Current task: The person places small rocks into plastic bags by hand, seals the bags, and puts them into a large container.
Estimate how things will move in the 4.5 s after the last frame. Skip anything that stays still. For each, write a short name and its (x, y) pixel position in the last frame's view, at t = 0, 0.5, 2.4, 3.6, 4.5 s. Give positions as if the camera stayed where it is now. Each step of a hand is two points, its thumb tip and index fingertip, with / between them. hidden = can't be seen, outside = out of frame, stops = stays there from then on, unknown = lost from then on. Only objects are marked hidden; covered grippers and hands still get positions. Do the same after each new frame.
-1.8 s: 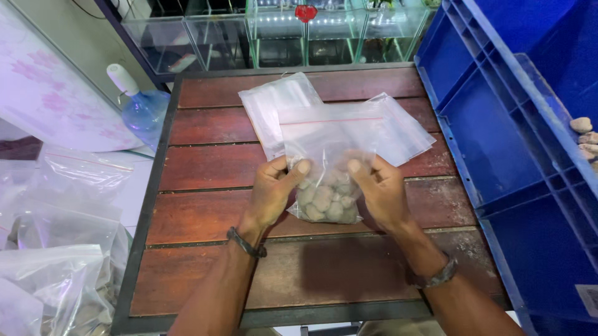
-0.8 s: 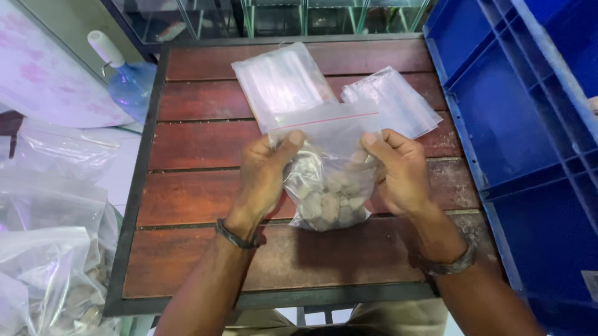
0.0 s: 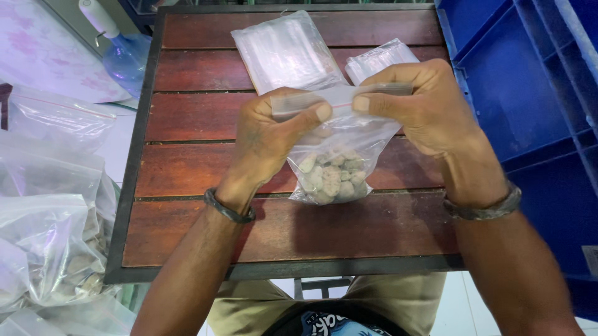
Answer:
clear zip bag filled with rocks: (335, 145) (333, 150) (162, 262) outside hidden
left hand: (328, 109)/(324, 102) (303, 117)/(299, 115) outside/(121, 278) (97, 314)/(4, 331) (403, 149)/(392, 107)
right hand: (354, 104)/(356, 91) (352, 114)/(350, 103) unknown

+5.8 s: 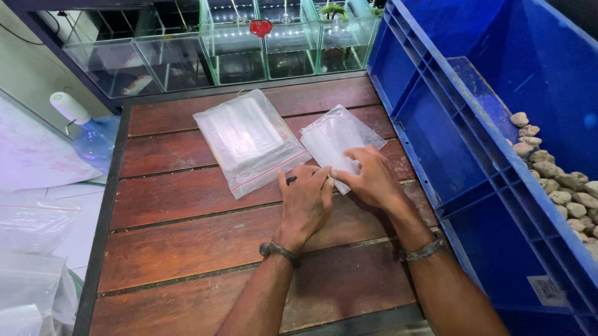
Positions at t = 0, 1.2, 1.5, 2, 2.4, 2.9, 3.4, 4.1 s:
clear zip bag with red seal: (335, 147) (255, 123) (275, 172) (285, 177) (287, 180) (291, 180) (280, 181) (288, 178)
left hand: (332, 182)/(333, 169) (250, 153)/(255, 167) (308, 186)/(301, 196) (313, 194)/(307, 182) (320, 200)/(310, 186) (306, 191)/(315, 194) (310, 190)/(303, 193) (261, 165)/(270, 152)
right hand: (335, 176)/(345, 153) (326, 162)/(328, 155) (303, 186)/(303, 179) (313, 179)/(311, 185) (310, 185)/(312, 189) (311, 183)/(314, 190) (302, 186)/(304, 187) (297, 157)/(293, 160)

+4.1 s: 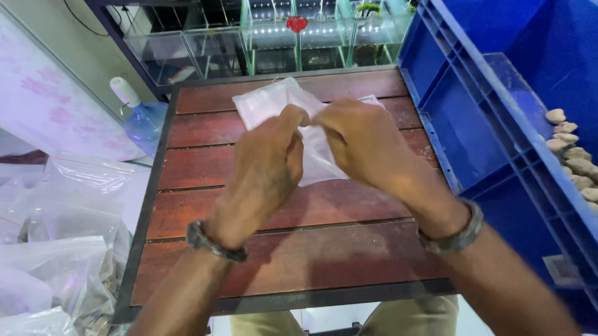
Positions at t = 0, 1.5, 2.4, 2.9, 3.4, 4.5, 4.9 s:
clear zip bag with red seal: (316, 154) (509, 184) (518, 166) (534, 171) (542, 179) (524, 153) (501, 158)
handful of beige rocks: hidden hidden hidden (565, 214) outside hidden hidden
left hand: (295, 133)/(303, 122) (475, 168)/(465, 162) (483, 147)/(475, 150) (495, 162)/(490, 157) (511, 167)/(495, 165) (493, 156)/(495, 151) (468, 162)/(471, 155)
right hand: (326, 129)/(323, 132) (591, 205)/(582, 182) (550, 233)/(533, 199) (567, 231)/(540, 216) outside/(593, 137) (559, 121)/(558, 126) (511, 195)/(484, 161)

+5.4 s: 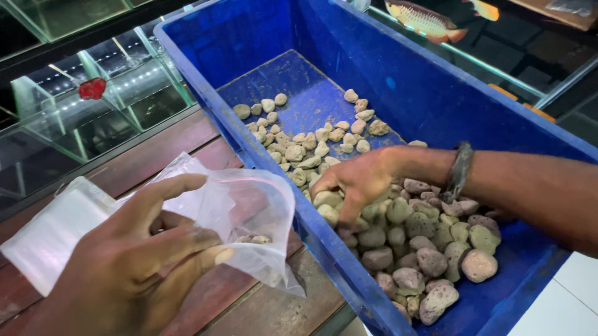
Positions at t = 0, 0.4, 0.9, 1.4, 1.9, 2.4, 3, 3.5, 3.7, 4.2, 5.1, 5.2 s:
clear zip bag with red seal: (250, 226) (268, 239) (262, 252) (252, 257) (245, 246) (247, 245) (247, 242) (251, 246) (248, 247) (239, 257) outside outside
handful of beige rocks: (332, 205) (337, 165) (249, 187) hidden hidden hidden hidden hidden hidden hidden hidden hidden
handful of beige rocks: hidden hidden hidden hidden hidden hidden (328, 187) (318, 136) (229, 133) hidden hidden hidden
left hand: (215, 259)/(216, 243) (245, 258)/(237, 255) (242, 249)/(237, 245) (228, 251)/(226, 253) (216, 262)/(223, 256) (218, 259)/(223, 260) (217, 259)/(223, 258) (224, 258)/(225, 256) (220, 254)/(223, 252) (217, 260)/(203, 267) outside outside
right hand: (343, 234)/(325, 217) (348, 187)/(333, 177) (273, 215)/(256, 191) (178, 174)/(215, 193) (315, 187)/(305, 162) (308, 220)/(297, 203) (329, 205)/(318, 206) (308, 147)/(299, 147) (229, 146)/(210, 144) (250, 276)/(255, 244) (120, 283)/(118, 273) (108, 301)/(107, 294)

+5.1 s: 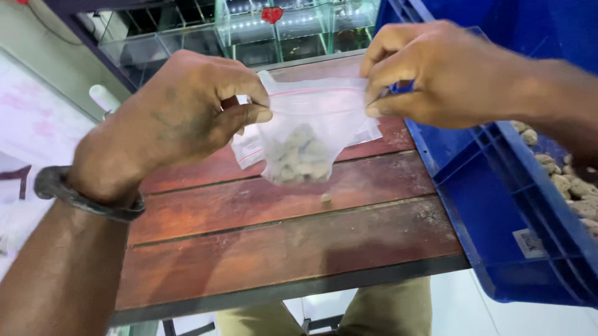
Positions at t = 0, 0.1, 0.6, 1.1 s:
clear zip bag with red seal: (306, 133) (286, 152) (254, 180) (245, 188)
single small pebble: (325, 198) (325, 198) (317, 198) (240, 78)
left hand: (274, 115)/(258, 119) (252, 132)/(237, 139) (230, 180)/(225, 178) (216, 176)/(216, 180)
right hand: (373, 115)/(371, 109) (347, 129)/(344, 126) (334, 214)/(311, 188) (272, 86)/(277, 84)

